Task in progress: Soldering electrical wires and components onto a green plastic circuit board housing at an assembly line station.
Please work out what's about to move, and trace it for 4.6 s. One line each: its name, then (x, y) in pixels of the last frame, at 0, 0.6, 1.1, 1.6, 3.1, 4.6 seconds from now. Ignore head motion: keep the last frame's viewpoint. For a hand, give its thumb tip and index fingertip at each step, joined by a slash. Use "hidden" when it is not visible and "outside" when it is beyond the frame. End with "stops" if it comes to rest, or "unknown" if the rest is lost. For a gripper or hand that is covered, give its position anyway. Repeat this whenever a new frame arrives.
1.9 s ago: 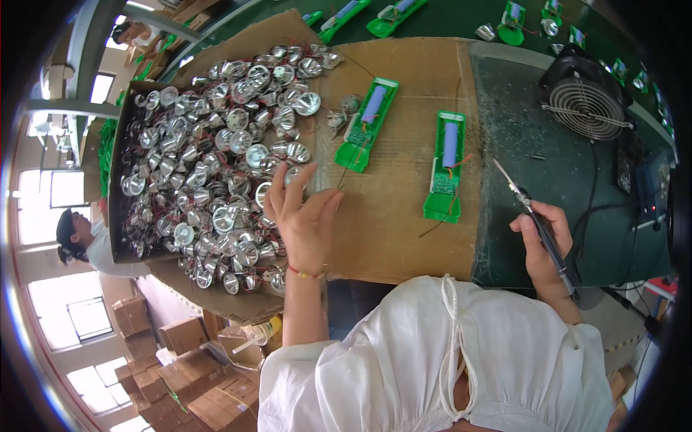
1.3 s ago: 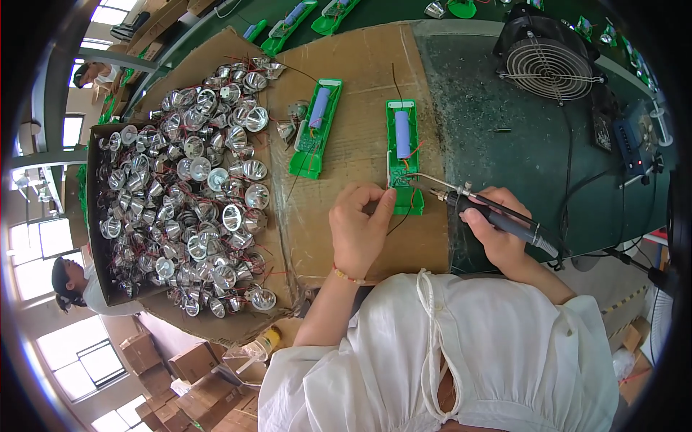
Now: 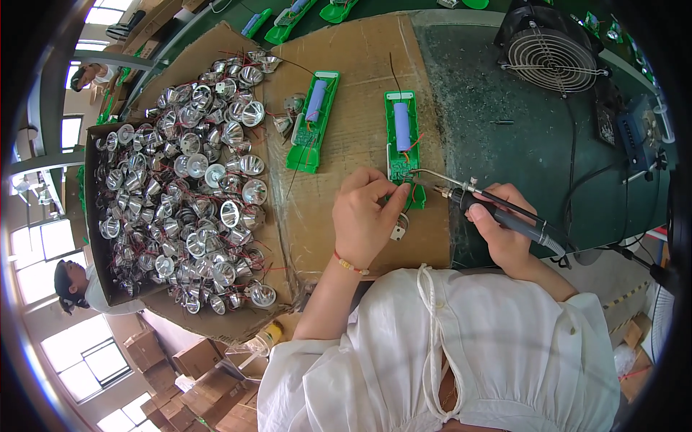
soldering iron: (500, 215) (510, 208) (528, 190) (524, 185) (514, 231) (499, 238)
green housing with battery: (404, 149) (404, 149) (405, 36) outside stops
green housing with battery: (314, 121) (314, 121) (314, 121) (334, 135) (401, 173) (401, 173)
silver reflector with wires: (398, 228) (398, 227) (402, 99) (445, 1) stops
left hand: (402, 186)/(393, 188) (400, 183)/(391, 186) (393, 62)/(386, 73) (353, 99)/(347, 77) (363, 201)/(352, 197) (396, 210)/(387, 215)
right hand: (474, 207)/(479, 197) (487, 196)/(490, 187) (508, 174)/(509, 169) (501, 172)/(504, 166) (503, 232)/(501, 204) (471, 236)/(479, 223)

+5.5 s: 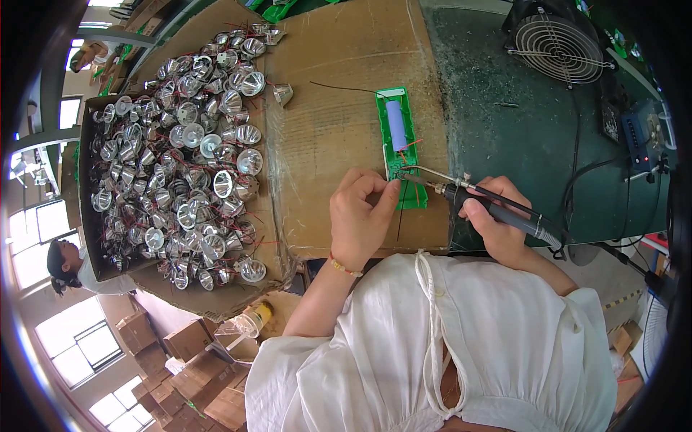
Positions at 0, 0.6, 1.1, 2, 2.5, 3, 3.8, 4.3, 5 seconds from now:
soldering iron: (495, 211) (498, 211) (528, 179) (510, 178) (513, 172) (523, 154) (529, 166) (516, 180) (507, 171)
green housing with battery: (401, 148) (401, 148) (395, 123) outside stops
green housing with battery: outside outside outside outside (390, 43) (406, 106) stops
silver reflector with wires: hidden hidden (392, 206) (415, 16) outside stops
silver reflector with wires: (282, 94) (282, 94) (282, 94) (282, 94) (282, 94) (282, 94) (340, 130) (385, 162) (400, 171)
left hand: (394, 182)/(387, 189) (393, 180)/(385, 188) (380, 169)/(377, 175) outside (371, 76)/(356, 83) (306, 125)/(278, 110) (329, 77)/(327, 76) (379, 147)/(375, 153) (394, 146)/(389, 151)
right hand: (466, 201)/(471, 193) (472, 202)/(478, 192) (501, 158)/(507, 157) (480, 154)/(483, 149) (486, 157)/(489, 150) (510, 144)/(512, 143) (510, 149)/(511, 147) (485, 173)/(493, 160) (475, 158)/(481, 154)

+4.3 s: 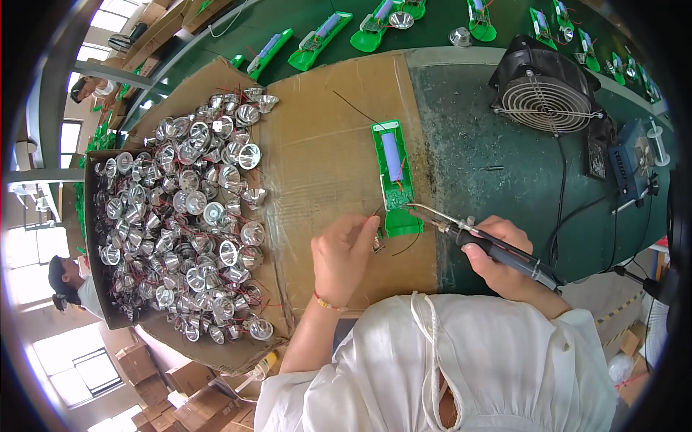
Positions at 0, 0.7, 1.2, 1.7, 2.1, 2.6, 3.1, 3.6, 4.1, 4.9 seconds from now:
soldering iron: (497, 249) (490, 239) (497, 239) (497, 244) (496, 244) (506, 237) (510, 230) (501, 228) (515, 217) (483, 244)
green housing with battery: (396, 178) (396, 178) (396, 178) (396, 178) (396, 178) (394, 179) (450, 63) (491, 19) stops
green housing with battery: (374, 26) (374, 26) (374, 26) (374, 26) (374, 26) (374, 26) (374, 26) (405, 27) (388, 176) (388, 176)
silver reflector with wires: (377, 242) (391, 248) (392, 249) (388, 243) (386, 242) (418, 177) (446, 114) (486, 38) stops
left hand: (372, 222)/(368, 226) (386, 218)/(382, 223) (390, 220)/(383, 225) (396, 217)/(389, 218) (395, 215)/(389, 218) (388, 215)/(382, 218) (422, 93)/(412, 101) (381, 42)/(375, 48) (313, 202)/(300, 210) (374, 208)/(370, 211)
right hand: (469, 245)/(477, 233) (461, 230)/(467, 223) (470, 230)/(474, 222) (470, 236)/(477, 227) (467, 236)/(473, 227) (484, 225)/(486, 219) (479, 212)/(483, 208) (475, 217)/(483, 210) (499, 202)/(500, 196) (453, 232)/(461, 223)

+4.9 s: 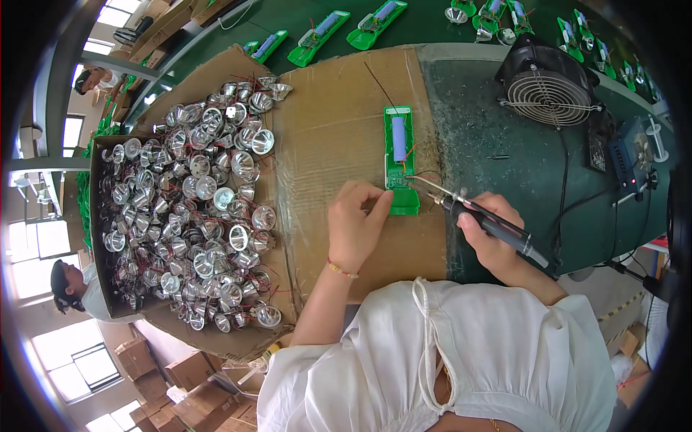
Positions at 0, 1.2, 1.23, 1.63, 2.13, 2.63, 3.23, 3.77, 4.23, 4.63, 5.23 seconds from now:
soldering iron: (492, 226) (503, 222) (503, 221) (496, 225) (494, 225) (504, 223) (519, 204) (519, 208) (523, 199) (522, 209) (482, 218)
green housing with battery: (400, 160) (400, 160) (400, 160) (400, 160) (400, 160) (400, 160) (438, 90) (473, 10) stops
green housing with battery: (377, 24) (377, 24) (377, 24) (377, 24) (377, 24) (377, 24) (377, 24) (417, 19) (397, 162) stops
silver reflector with wires: (375, 224) (375, 224) (375, 224) (375, 224) (384, 229) (383, 229) (412, 162) (468, 43) stops
left hand: (385, 192)/(382, 196) (348, 181)/(342, 184) (332, 181)/(327, 184) (383, 192)/(377, 194) (398, 198)/(391, 200) (397, 197)/(389, 199) (407, 132)/(398, 138) (411, 47)/(406, 17) (365, 172)/(338, 147) (279, 120)/(275, 117) (377, 191)/(372, 194)
right hand: (463, 214)/(470, 205) (476, 207)/(479, 200) (477, 207)/(480, 201) (467, 215)/(474, 208) (462, 211)/(468, 208) (477, 208)/(481, 200) (499, 188)/(502, 186) (491, 192)/(496, 190) (507, 179)/(505, 177) (503, 189)/(503, 186) (449, 206)/(457, 204)

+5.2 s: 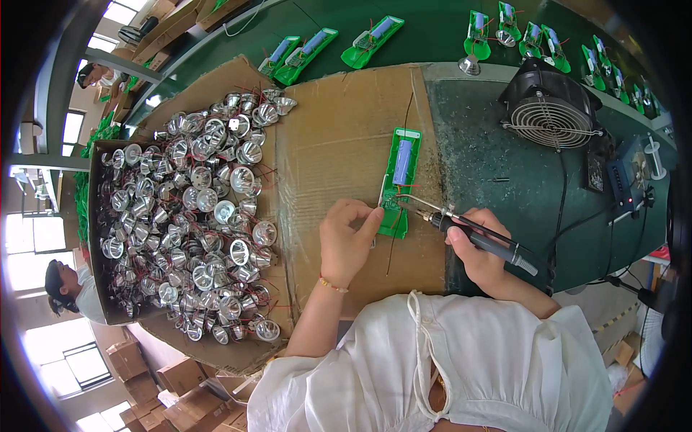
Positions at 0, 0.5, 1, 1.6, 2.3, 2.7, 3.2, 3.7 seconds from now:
soldering iron: (481, 240) (476, 237) (486, 244) (485, 244) (484, 245) (496, 246) (522, 235) (521, 233)
green housing with battery: (372, 41) (372, 41) (372, 41) (372, 41) (372, 41) (372, 41) (372, 41) (417, 28)
silver reflector with wires: hidden hidden hidden (378, 251) (377, 251) (380, 251) (460, 47) (460, 47)
left hand: (379, 210)/(373, 212) (379, 207)/(375, 214) (382, 209)/(377, 212) (387, 216)/(383, 215) (387, 217)/(383, 215) (388, 217)/(383, 216) (351, 211)/(353, 209) (413, 35)/(395, 32)
right hand: (450, 227)/(458, 225) (449, 225)/(455, 222) (458, 232)/(465, 228) (456, 232)/(464, 230) (456, 234)/(464, 230) (469, 232)/(475, 225) (499, 217)/(501, 213) (492, 212)/(495, 209)

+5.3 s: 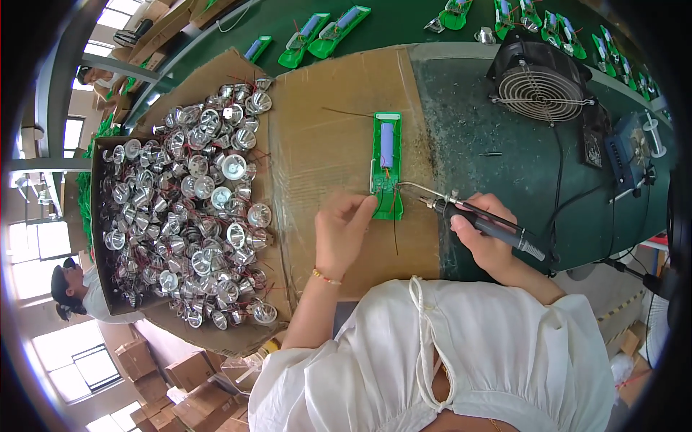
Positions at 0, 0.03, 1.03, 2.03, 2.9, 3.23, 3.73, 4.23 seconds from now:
soldering iron: (489, 226) (488, 227) (484, 222) (491, 224) (475, 220) (482, 221) (504, 212) (498, 207)
left hand: (369, 202)/(369, 205) (371, 200)/(369, 202) (380, 198)/(376, 201) (382, 200)/(375, 200) (377, 196)/(372, 201) (378, 197)/(373, 202) (368, 198)/(365, 207) (382, 26)/(368, 24)
right hand: (454, 217)/(460, 206) (452, 217)/(458, 206) (450, 210)/(457, 204) (460, 212)/(465, 205) (442, 208)/(450, 204) (451, 207)/(457, 202) (479, 196)/(483, 192) (471, 193)/(477, 188)

